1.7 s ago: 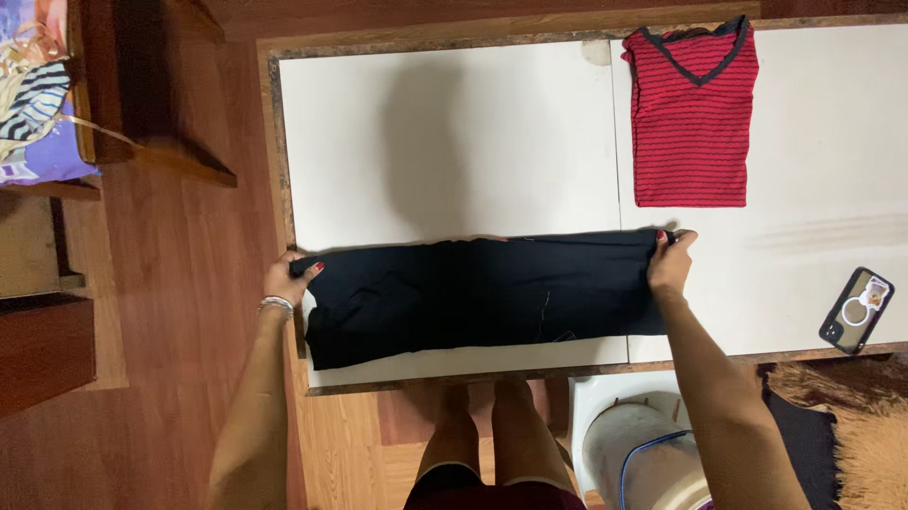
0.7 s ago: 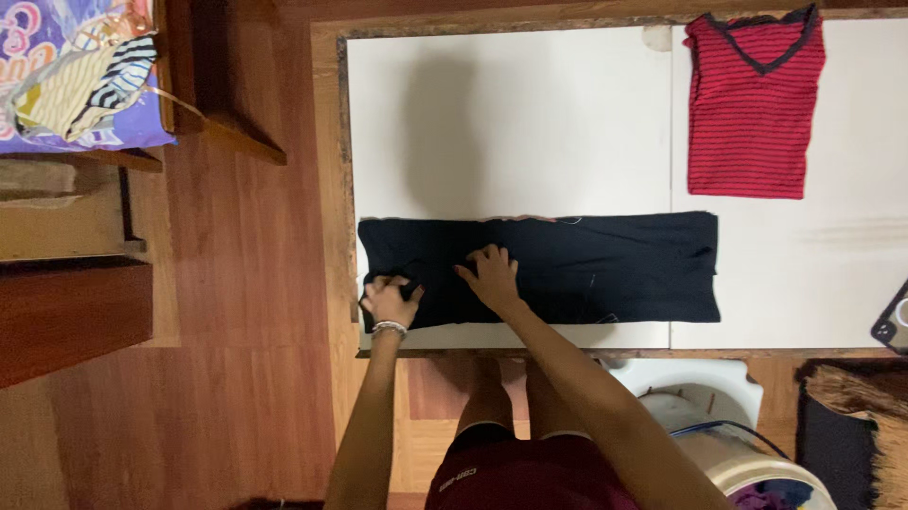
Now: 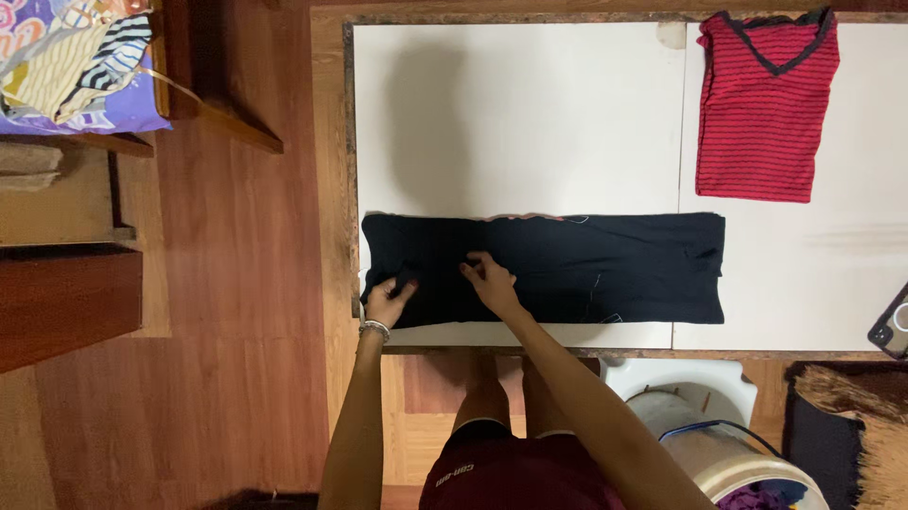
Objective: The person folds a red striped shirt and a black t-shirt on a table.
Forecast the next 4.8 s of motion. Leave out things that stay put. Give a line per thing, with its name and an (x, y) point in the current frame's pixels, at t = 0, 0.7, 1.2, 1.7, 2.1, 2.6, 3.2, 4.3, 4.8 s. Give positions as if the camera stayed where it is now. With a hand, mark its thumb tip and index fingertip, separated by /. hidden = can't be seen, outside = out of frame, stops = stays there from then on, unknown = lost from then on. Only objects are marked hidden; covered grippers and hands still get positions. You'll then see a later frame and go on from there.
black t-shirt with pink lettering: (543, 271) (541, 273) (542, 275) (543, 273) (549, 276) (550, 279) (548, 281) (593, 267) (523, 263)
left hand: (418, 287)/(411, 284) (399, 252)/(393, 255) (426, 295)/(427, 262) (425, 276)/(399, 248) (460, 282)/(453, 249) (457, 260)/(441, 236) (470, 267)/(452, 234) (562, 273)/(551, 235) (509, 250)/(520, 247)
right hand: (459, 273)/(469, 257) (481, 264)/(480, 260) (436, 295)/(437, 260) (475, 273)/(485, 242) (541, 258)/(547, 227) (735, 229)/(757, 228) (753, 228)/(755, 233) (782, 248)/(787, 255) (554, 251)/(562, 236)

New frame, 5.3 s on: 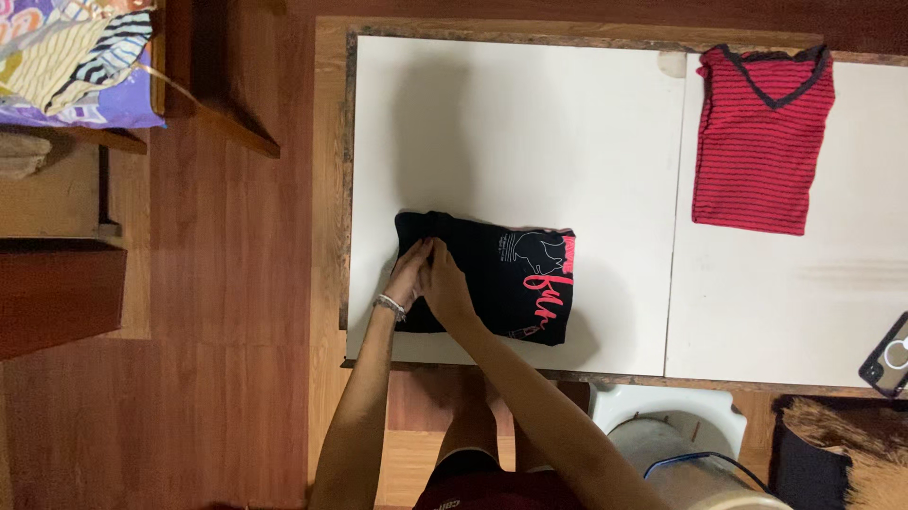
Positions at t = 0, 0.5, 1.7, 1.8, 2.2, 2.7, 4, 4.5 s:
black t-shirt with pink lettering: (485, 279) (471, 280) (459, 274) (459, 276) (465, 273) (465, 273) (454, 278) (494, 273)
left hand: (428, 243)/(429, 238) (406, 242)/(394, 233) (384, 237)/(379, 217) (383, 237)/(380, 218) (384, 239)/(380, 220) (401, 280)/(367, 264) (384, 313)/(365, 297) (414, 302)/(402, 293)
right hand: (424, 267)/(436, 242) (411, 295)/(405, 262) (526, 238)/(532, 230) (534, 245)/(541, 236) (527, 238)/(541, 214) (543, 278)/(573, 259) (526, 307)/(516, 287) (571, 314)/(571, 280)

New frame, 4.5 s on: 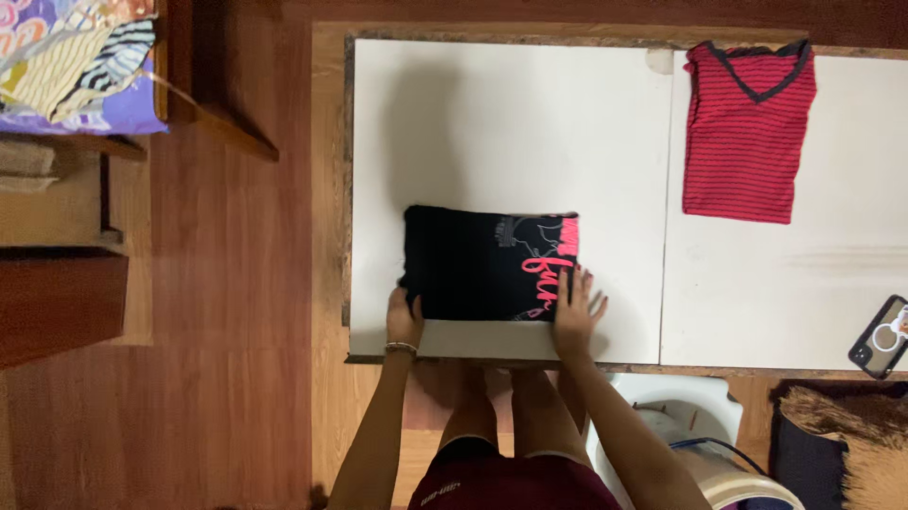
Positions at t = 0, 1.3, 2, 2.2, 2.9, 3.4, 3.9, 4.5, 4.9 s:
black t-shirt with pink lettering: (491, 265) (504, 265) (552, 258) (569, 239) (535, 253) stops
left hand: (413, 295)/(402, 286) (448, 257)/(422, 229) (556, 246)/(541, 230) (527, 223)/(541, 214) (511, 230)/(481, 209) (522, 284)/(513, 250) (535, 315)/(523, 275) (536, 322)/(523, 286) (534, 320)/(522, 283)
right hand: (567, 303)/(565, 269) (573, 253)/(605, 250) (553, 285)/(531, 267) (557, 322)/(529, 298) (532, 334)/(522, 319) (533, 275)/(538, 240) (541, 236)/(547, 198) (485, 232)/(469, 199) (497, 208)/(495, 171)

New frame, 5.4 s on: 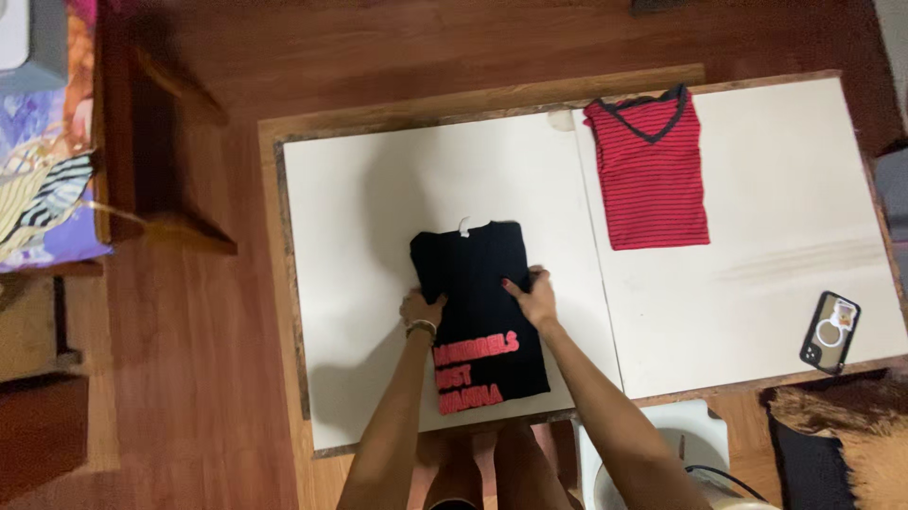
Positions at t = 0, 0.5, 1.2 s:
black t-shirt with pink lettering: (480, 316) (516, 295) (629, 182)
left hand: (445, 295)/(419, 284) (491, 282)/(472, 248) (590, 173)/(587, 122)
right hand: (505, 281)/(533, 271) (548, 263)/(560, 247) (662, 146)/(664, 136)

